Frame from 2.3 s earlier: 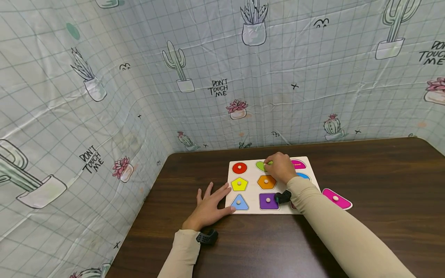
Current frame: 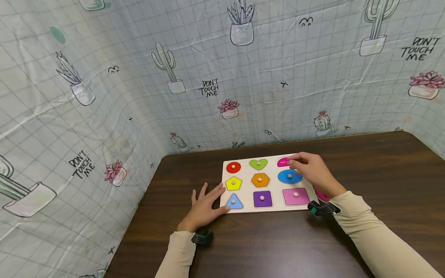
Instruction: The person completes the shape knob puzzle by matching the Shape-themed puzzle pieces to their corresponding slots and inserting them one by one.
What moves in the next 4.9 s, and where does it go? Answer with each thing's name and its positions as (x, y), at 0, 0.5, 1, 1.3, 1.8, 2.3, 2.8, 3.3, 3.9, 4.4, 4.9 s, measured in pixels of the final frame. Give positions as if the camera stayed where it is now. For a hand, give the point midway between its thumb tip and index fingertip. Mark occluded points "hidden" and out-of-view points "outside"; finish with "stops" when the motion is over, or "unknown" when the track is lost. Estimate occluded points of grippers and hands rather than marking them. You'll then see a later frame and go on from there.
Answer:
magenta semicircle puzzle piece: (322, 195) (322, 195) (322, 195) (322, 195) (322, 195) (322, 195) (322, 195) (328, 194) (328, 194) (330, 192) (328, 187)
right hand: (289, 161) (306, 162) (320, 165) (324, 169) (325, 176) (323, 185) (326, 192) (325, 193) (325, 193) (326, 190) (326, 184)

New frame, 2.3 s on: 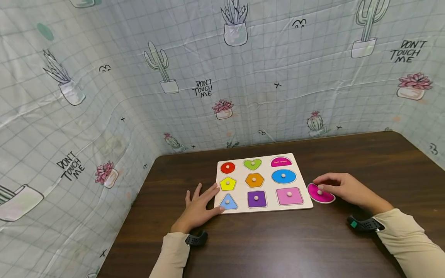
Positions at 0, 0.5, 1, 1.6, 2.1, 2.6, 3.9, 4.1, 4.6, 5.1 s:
magenta semicircle puzzle piece: (321, 194) (321, 194) (320, 194) (321, 194) (322, 191) (321, 187) (309, 168) (306, 166) (305, 164) (301, 161)
right hand: (316, 184) (319, 192) (318, 192) (318, 192) (319, 190) (319, 183) (308, 164) (306, 163) (304, 161) (301, 159)

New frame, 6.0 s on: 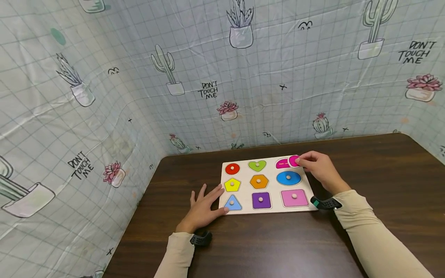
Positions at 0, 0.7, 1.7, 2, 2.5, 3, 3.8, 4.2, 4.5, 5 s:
magenta semicircle puzzle piece: (296, 161) (288, 161) (284, 162) stops
right hand: (297, 159) (290, 159) (285, 160) stops

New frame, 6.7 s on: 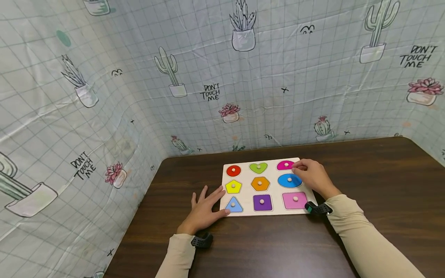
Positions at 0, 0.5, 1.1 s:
right hand: (293, 168) (298, 168) (305, 169)

